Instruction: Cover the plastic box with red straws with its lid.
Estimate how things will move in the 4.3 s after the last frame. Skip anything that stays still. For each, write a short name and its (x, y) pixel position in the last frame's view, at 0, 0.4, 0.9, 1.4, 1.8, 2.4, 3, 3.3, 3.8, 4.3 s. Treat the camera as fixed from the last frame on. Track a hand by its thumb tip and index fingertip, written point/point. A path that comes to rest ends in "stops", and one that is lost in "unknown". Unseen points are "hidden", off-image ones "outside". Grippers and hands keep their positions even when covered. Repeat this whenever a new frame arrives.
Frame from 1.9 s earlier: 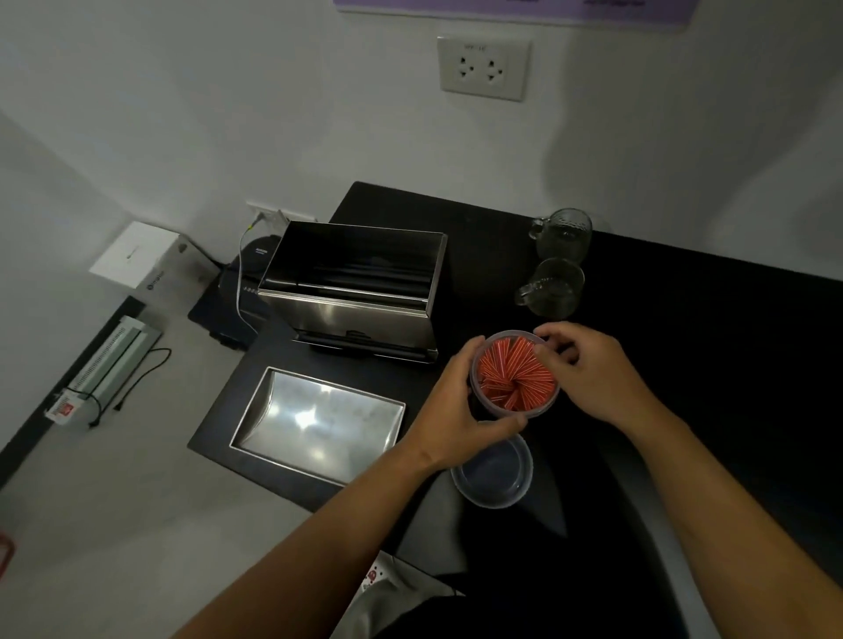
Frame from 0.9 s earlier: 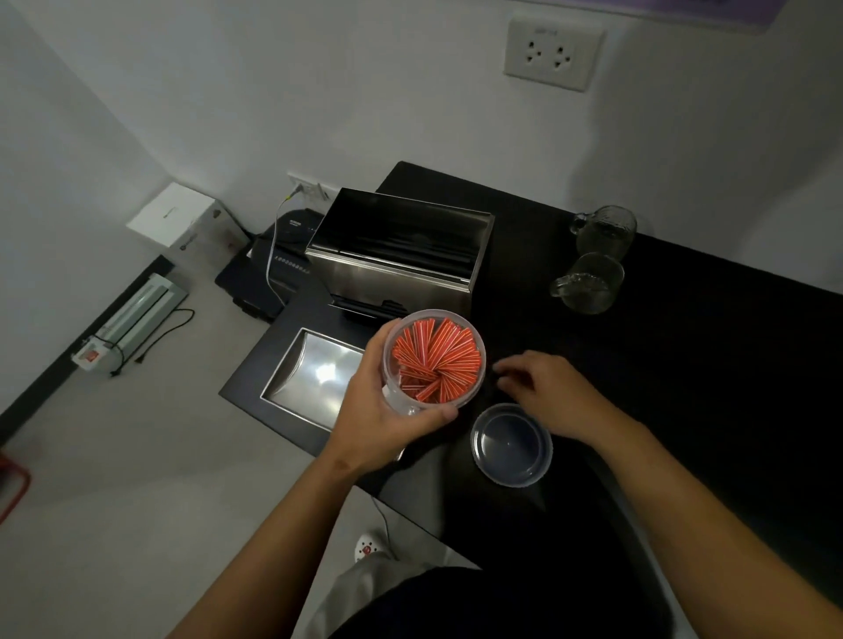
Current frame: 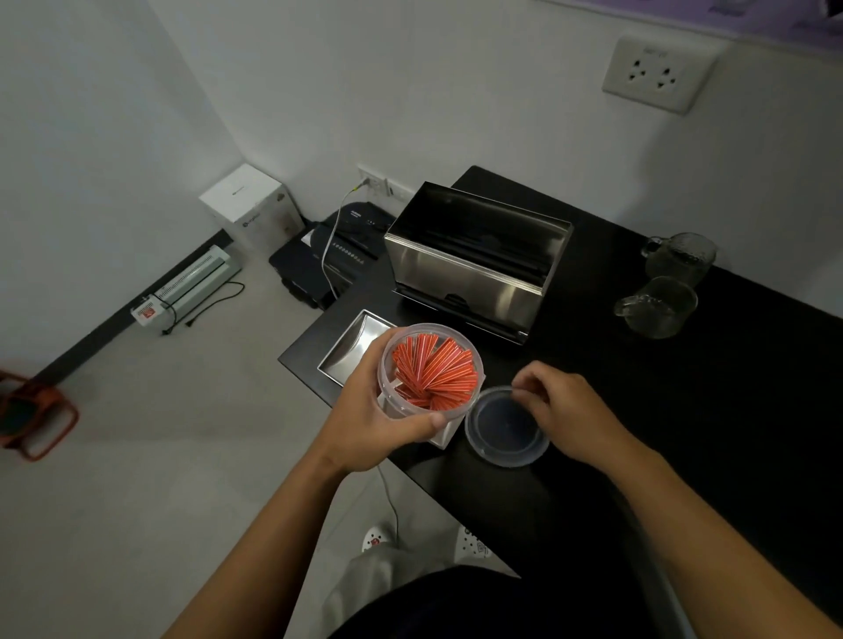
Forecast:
clear plastic tub of red straws: (429, 378) (416, 384) (413, 387) (419, 379) (436, 366) (438, 357) (427, 360) (434, 359) (435, 382) (431, 348)
round clear plastic lid: (507, 427) (491, 344) (437, 345) (429, 334) (437, 323) (413, 330) (391, 337) (397, 335) (400, 348) (389, 322)
left hand: (442, 404)/(416, 325) (426, 390)/(402, 315) (418, 371)/(411, 314) (418, 344)/(413, 303) (431, 340)/(418, 298) (435, 366)/(432, 276) (411, 359)/(416, 282) (421, 360)/(423, 283) (429, 361)/(430, 292) (410, 336)/(409, 272)
right hand: (514, 391)/(510, 390) (516, 343)/(505, 318) (449, 400)/(440, 350) (445, 381)/(441, 327) (413, 395)/(443, 321) (410, 404)/(426, 305) (399, 418)/(419, 301) (406, 416)/(421, 302) (429, 388)/(423, 331) (409, 409)/(445, 294)

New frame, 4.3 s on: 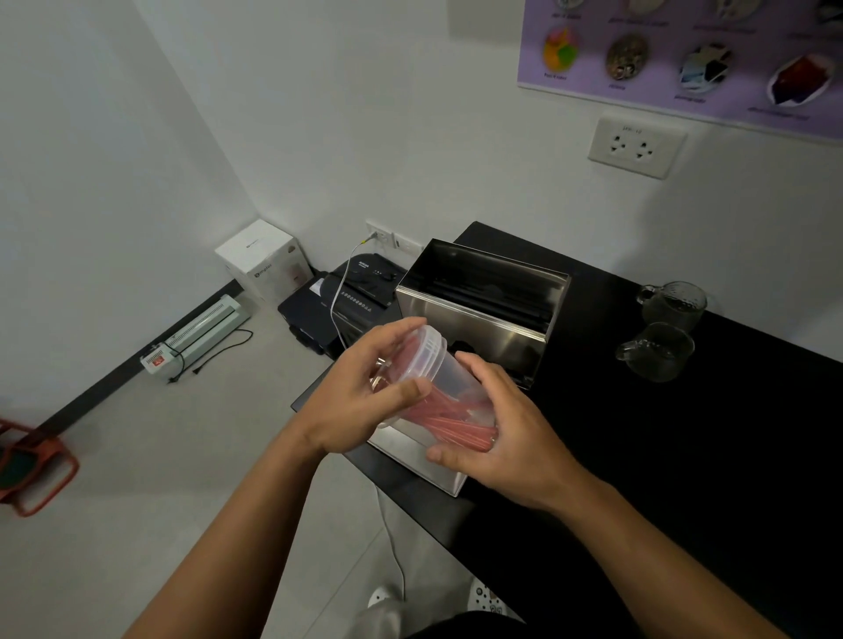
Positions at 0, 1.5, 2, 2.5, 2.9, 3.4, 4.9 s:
clear plastic tub of red straws: (444, 394) (447, 386) (451, 394) (452, 393) (443, 380) (432, 392) (613, 465)
round clear plastic lid: (407, 370) (426, 359) (428, 364) (428, 359) (428, 352) (427, 372) (618, 454)
left hand: (425, 383)/(420, 323) (441, 363)/(435, 318) (443, 373)/(442, 328) (455, 366)/(447, 317) (414, 324)/(419, 291) (388, 351)/(410, 354) (576, 454)/(587, 421)
right hand: (424, 453)/(455, 343) (416, 440)/(446, 339) (432, 437)/(446, 360) (441, 426)/(440, 361) (424, 424)/(439, 336) (473, 343)/(444, 361) (659, 450)/(646, 442)

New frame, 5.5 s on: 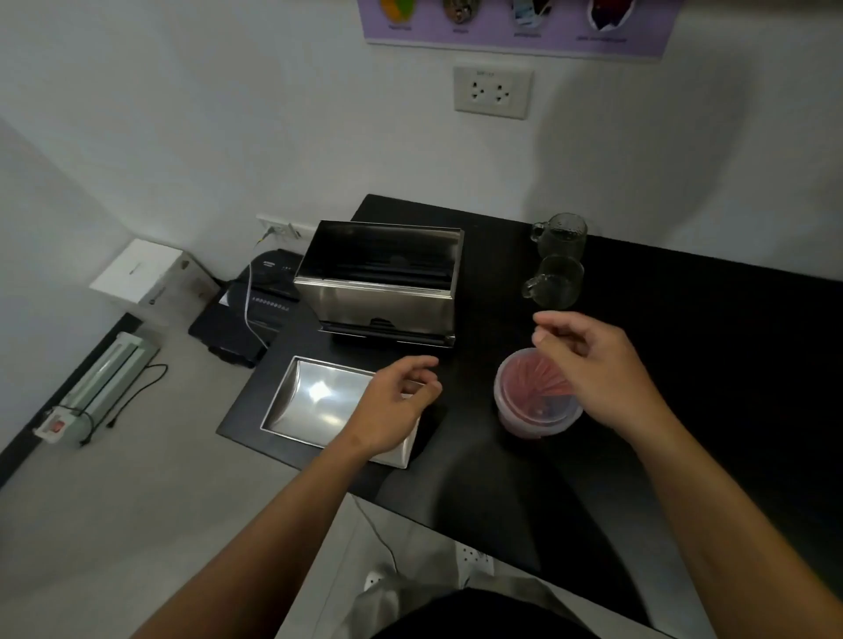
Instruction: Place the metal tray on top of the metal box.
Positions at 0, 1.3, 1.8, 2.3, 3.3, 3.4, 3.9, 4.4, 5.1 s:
shiny metal tray: (332, 407) (323, 411) (275, 374) (258, 322) (338, 208) (346, 206) (365, 217) (370, 215) (373, 226)
left hand: (434, 384)/(437, 361) (279, 400)/(271, 379) (235, 341)/(221, 315) (223, 280)/(234, 282) (307, 224)/(301, 208) (314, 223)/(313, 217) (332, 226)/(328, 225) (338, 221)/(336, 227) (336, 231)/(334, 231)
right hand: (535, 335)/(532, 311) (418, 411)/(427, 369) (408, 378)/(406, 386) (402, 350)/(389, 345) (426, 214)/(430, 191) (428, 213)/(427, 204) (433, 237)/(440, 239) (437, 229)/(458, 229) (442, 245)/(465, 237)

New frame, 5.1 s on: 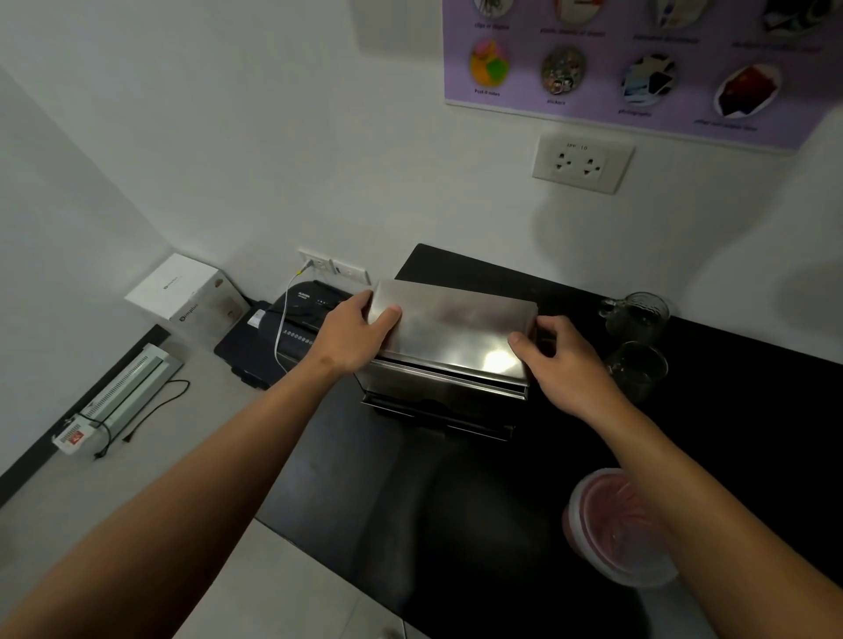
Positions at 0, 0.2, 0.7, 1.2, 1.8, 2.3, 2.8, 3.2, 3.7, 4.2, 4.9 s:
shiny metal tray: (452, 329) (454, 330) (448, 332) (445, 337) (444, 337) (448, 337) (434, 334) (434, 337) (442, 340) (440, 338) (448, 334)
left hand: (395, 306)/(390, 302) (396, 315)/(387, 298) (471, 389)/(472, 327) (465, 389)/(464, 336) (458, 389)/(462, 339) (436, 353)/(429, 325) (357, 338)/(359, 317) (358, 338)/(354, 320) (358, 339)/(357, 324) (358, 339)/(359, 322) (359, 334)/(377, 330)
right hand: (513, 333)/(534, 319) (513, 341)/(534, 323) (515, 401)/(516, 315) (513, 408)/(510, 325) (511, 404)/(508, 330) (499, 399)/(493, 326) (452, 365)/(444, 317) (438, 354)/(432, 313) (387, 330)/(384, 299) (399, 339)/(395, 290) (505, 368)/(551, 332)

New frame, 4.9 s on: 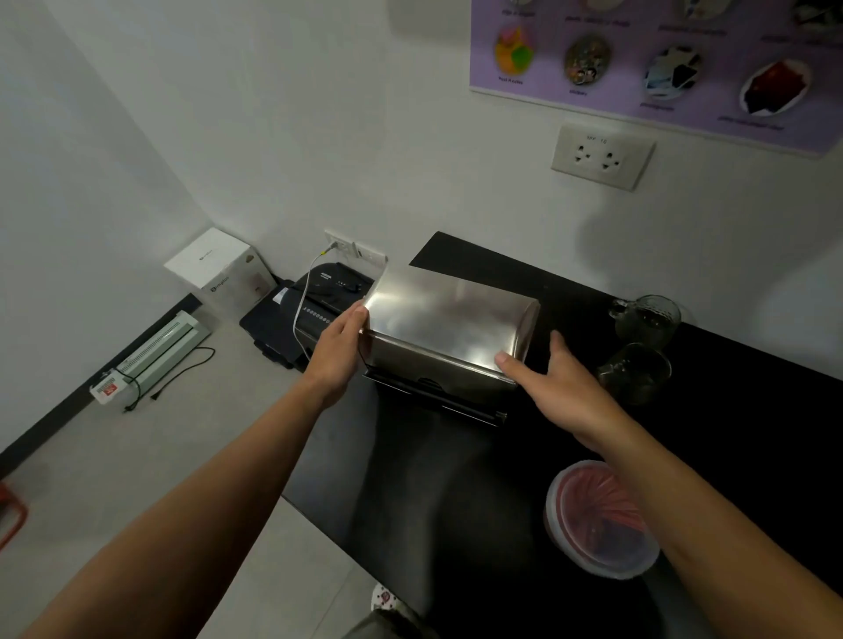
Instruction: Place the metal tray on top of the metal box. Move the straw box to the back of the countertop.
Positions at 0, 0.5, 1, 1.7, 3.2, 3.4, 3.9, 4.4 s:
clear plastic tub of red straws: (599, 519) (599, 519) (599, 519) (599, 519) (599, 519) (599, 519) (592, 516) (557, 458)
round clear plastic lid: (605, 519) (605, 519) (605, 519) (605, 519) (605, 519) (605, 519) (599, 513) (562, 452)
shiny metal tray: (449, 315) (454, 295) (469, 237) (477, 215) (474, 221) stops
stainless steel dispenser box: (439, 377) (430, 340) (442, 278) (453, 257) (465, 268) stops
left hand: (364, 308)/(382, 307) (375, 288)/(390, 276) (403, 235)/(413, 241) (413, 206)/(417, 217) (513, 419)/(531, 383) (535, 490)/(546, 432) (582, 546)/(596, 479) (543, 478)/(555, 420)
right hand: (499, 351)/(553, 324) (491, 342)/(501, 319) (498, 277)/(506, 273) (504, 253)/(514, 253) (651, 494)/(641, 423) (634, 544)/(640, 462) (595, 566)/(635, 476) (563, 499)/(597, 424)

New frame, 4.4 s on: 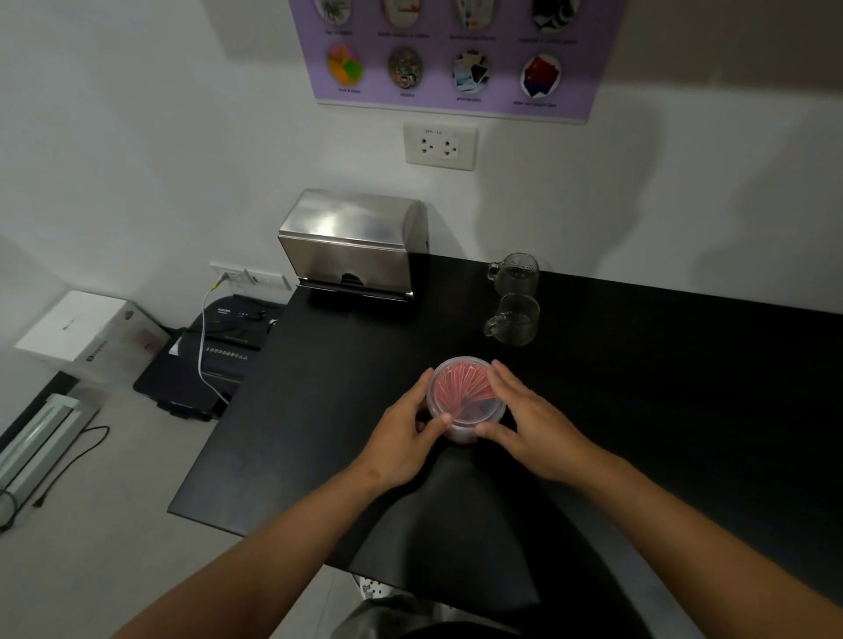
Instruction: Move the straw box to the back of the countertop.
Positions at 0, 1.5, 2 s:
clear plastic tub of red straws: (465, 399) (456, 265) (458, 261)
round clear plastic lid: (466, 391) (457, 250) (458, 246)
left hand: (453, 415)/(450, 363) (451, 269)/(446, 245) (448, 262)/(446, 240)
right hand: (476, 429)/(489, 362) (463, 274)/(467, 236) (463, 269)/(465, 229)

